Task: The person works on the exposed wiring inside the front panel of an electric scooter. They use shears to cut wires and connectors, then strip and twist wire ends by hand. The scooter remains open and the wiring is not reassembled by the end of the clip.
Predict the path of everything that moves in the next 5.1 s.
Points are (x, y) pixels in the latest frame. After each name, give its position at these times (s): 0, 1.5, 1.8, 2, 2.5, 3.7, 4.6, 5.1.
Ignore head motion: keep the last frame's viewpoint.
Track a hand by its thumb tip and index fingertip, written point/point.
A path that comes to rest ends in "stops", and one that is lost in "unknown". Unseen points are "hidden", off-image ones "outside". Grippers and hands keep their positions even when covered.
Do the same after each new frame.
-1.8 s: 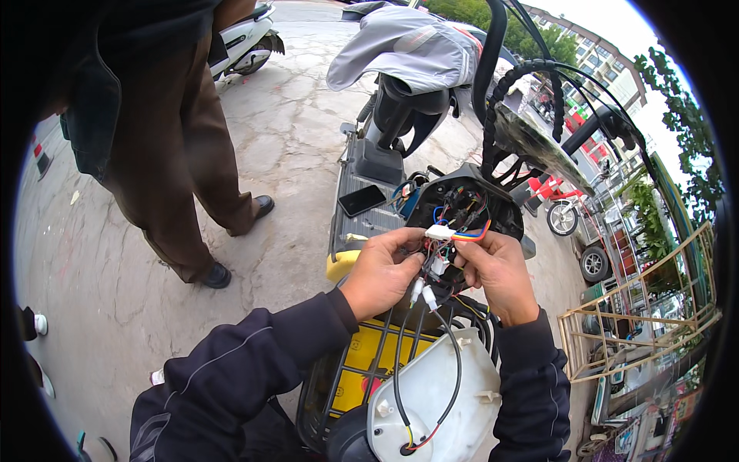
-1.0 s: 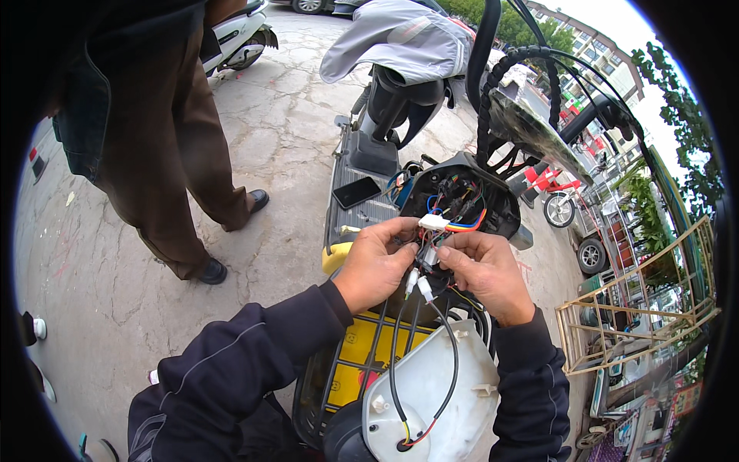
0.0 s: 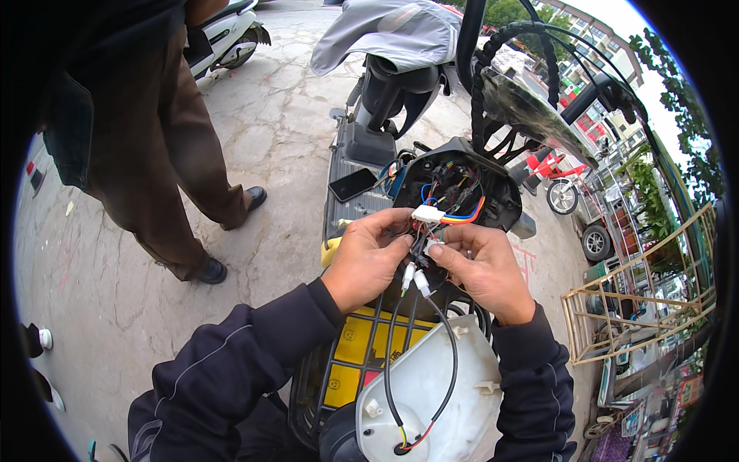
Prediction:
right hand: (430, 250)/(429, 243) (435, 246)/(434, 245) (434, 247)/(433, 244) (433, 247)/(433, 244) (434, 248)/(432, 239) (450, 239)/(446, 238) (450, 240)/(445, 238) (446, 244)/(441, 241)

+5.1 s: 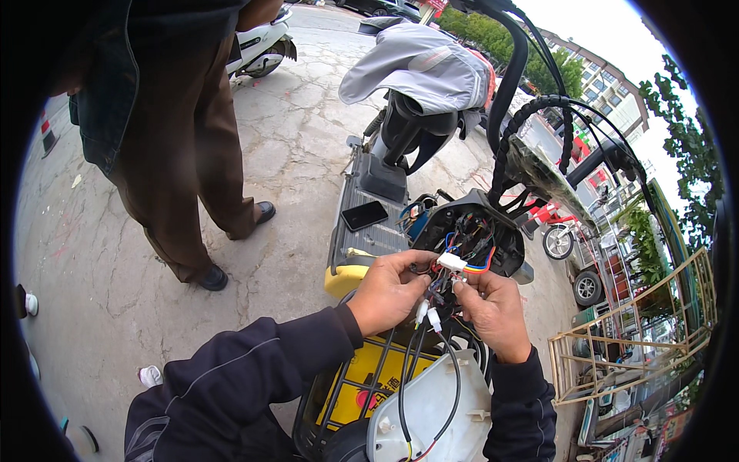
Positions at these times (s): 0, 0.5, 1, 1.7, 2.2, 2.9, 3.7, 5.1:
multicolored wire bundle with white connectors: (446, 275) (447, 275) (447, 276) (447, 276) (460, 279) (494, 267) (493, 263) (489, 263)
left hand: (428, 281)/(437, 262) (428, 282)/(438, 265) (428, 284)/(440, 266) (428, 283)/(440, 267) (439, 287)/(449, 269) (476, 279)/(481, 255) (477, 279)/(478, 257) (482, 270)/(484, 269)
right hand: (455, 284)/(450, 281) (469, 273)/(462, 276) (459, 264)/(458, 270) (461, 266)/(460, 271) (471, 288)/(469, 280) (512, 276)/(509, 273) (504, 287)/(506, 278) (506, 284)/(503, 277)

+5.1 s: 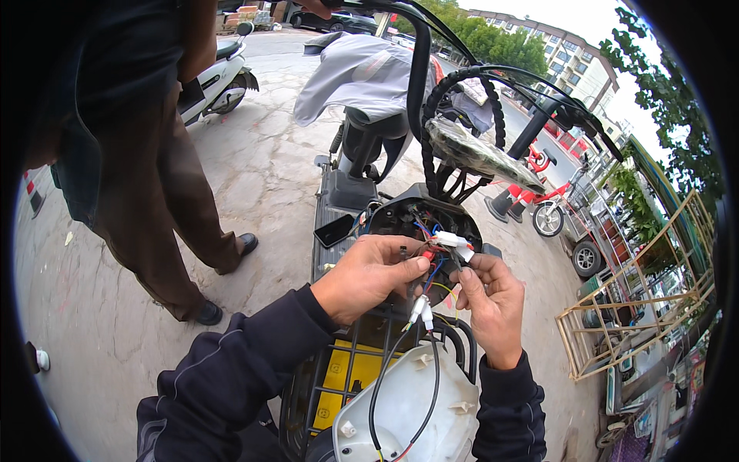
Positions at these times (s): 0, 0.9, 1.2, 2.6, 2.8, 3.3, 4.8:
multicolored wire bundle with white connectors: (440, 253) (399, 270) (410, 270) (399, 276) (407, 275) (414, 273) (401, 257)
left hand: (430, 261)/(436, 260) (393, 270)/(404, 265) (402, 267)/(411, 262) (394, 275)/(403, 267) (402, 275)/(410, 267) (393, 261)/(408, 262) (399, 278)/(407, 272)
right hand: (462, 271)/(461, 264) (409, 296)/(408, 287) (416, 294)/(415, 288) (418, 311)/(415, 302) (427, 306)/(423, 297) (443, 298)/(438, 289) (420, 252)/(407, 252)

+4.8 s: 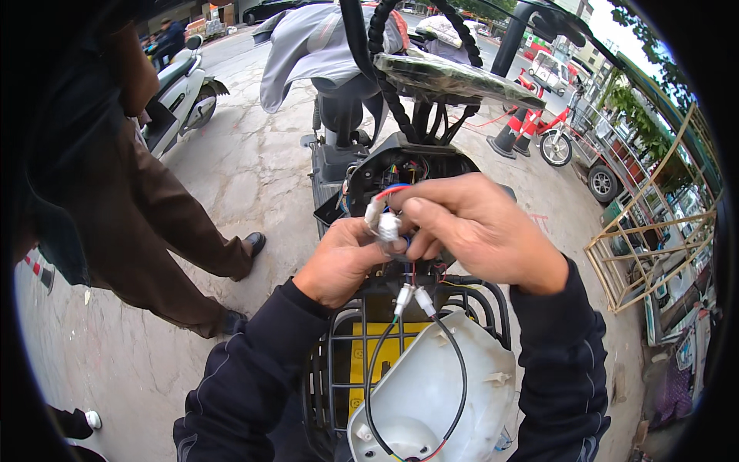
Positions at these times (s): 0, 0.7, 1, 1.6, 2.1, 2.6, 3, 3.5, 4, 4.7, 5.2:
multicolored wire bundle with white connectors: (393, 222) (411, 223) (410, 227) (403, 233) (401, 229) (398, 241) (397, 238) (396, 235) (394, 244) stops
left hand: (399, 246)/(407, 236) (376, 241)/(394, 234) (398, 264)/(393, 242) (388, 259)/(376, 258) (379, 288)/(385, 267) (381, 271)/(379, 262) (380, 259)/(374, 240) (367, 264)/(371, 251) (384, 287)/(375, 286) (378, 239)/(374, 289) (382, 252)/(378, 281)
right hand: (410, 212)/(396, 215) (438, 213)/(439, 218) (452, 245)/(457, 224) (435, 235)/(429, 231) (430, 237)/(424, 228) (423, 236)/(405, 224) stops

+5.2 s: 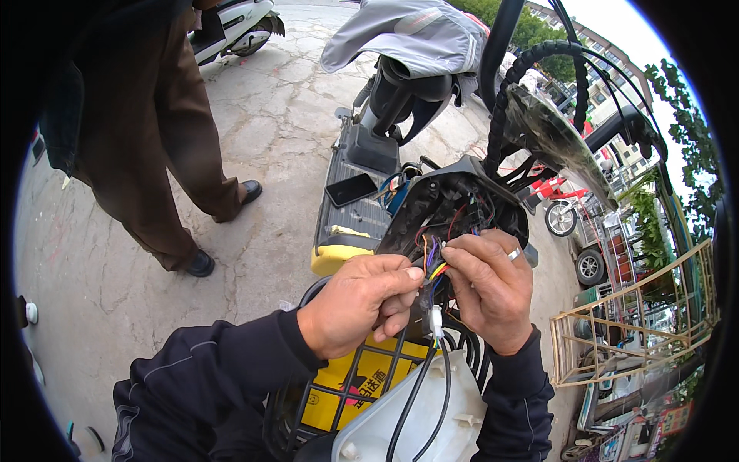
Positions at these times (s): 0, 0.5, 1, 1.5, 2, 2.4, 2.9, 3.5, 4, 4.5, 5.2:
multicolored wire bundle with white connectors: (432, 266) (433, 270) (436, 270) (438, 267) (461, 270) (467, 269) (460, 261) (377, 190) (316, 117) (375, 223) (424, 253)
large black-handled shears: hidden hidden hidden hidden hidden hidden hidden (423, 387) (423, 387) (450, 391) (554, 393)
left hand: (417, 268)/(402, 296) (417, 292)/(399, 326) (421, 277)/(405, 310) (411, 279)/(424, 270) (432, 285)/(431, 279) (445, 274)/(438, 274) (438, 248)/(437, 252) (356, 211)/(359, 200) (266, 181)/(297, 149) (352, 255)/(357, 218) (404, 292)/(408, 256)
right hand: (453, 265)/(451, 250) (448, 272)/(451, 256) (455, 273)/(453, 257) (456, 274)/(457, 261) (468, 305)/(467, 293) (463, 299)/(466, 293) (483, 313)/(488, 312) outside (398, 420)/(398, 419) (402, 394)/(404, 394) (552, 409)/(507, 385)

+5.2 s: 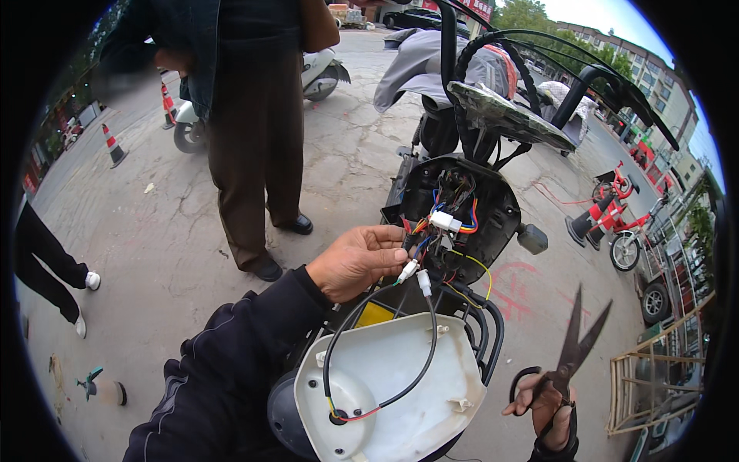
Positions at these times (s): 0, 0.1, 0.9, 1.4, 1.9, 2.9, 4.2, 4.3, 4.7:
multicolored wire bundle with white connectors: (428, 230) (433, 232) (422, 223) (428, 220) (429, 209) (424, 210) (404, 250) (404, 254) (414, 245)
large black-handled shears: (561, 375) (531, 364) (499, 336) (523, 326) (433, 294) (418, 285) (328, 311) (315, 308) (325, 311)
white plastic headlight panel: (390, 389) (390, 389) (422, 383) (394, 375) stops
left hand: (407, 256)/(420, 237) (410, 260)/(427, 242) (399, 245)/(413, 229) (393, 231)/(419, 236) (395, 233)/(423, 226) (389, 226)/(420, 232) (376, 241)/(393, 255) (377, 242)/(393, 258) (381, 236)/(396, 257)
right hand: (565, 405)/(524, 382) (547, 399)/(497, 391) (480, 367)/(491, 358) (508, 369)/(518, 361) (475, 331)/(452, 374) (451, 312)/(430, 370) (310, 281)/(283, 340) (292, 274)/(276, 324) (277, 293)/(296, 328)

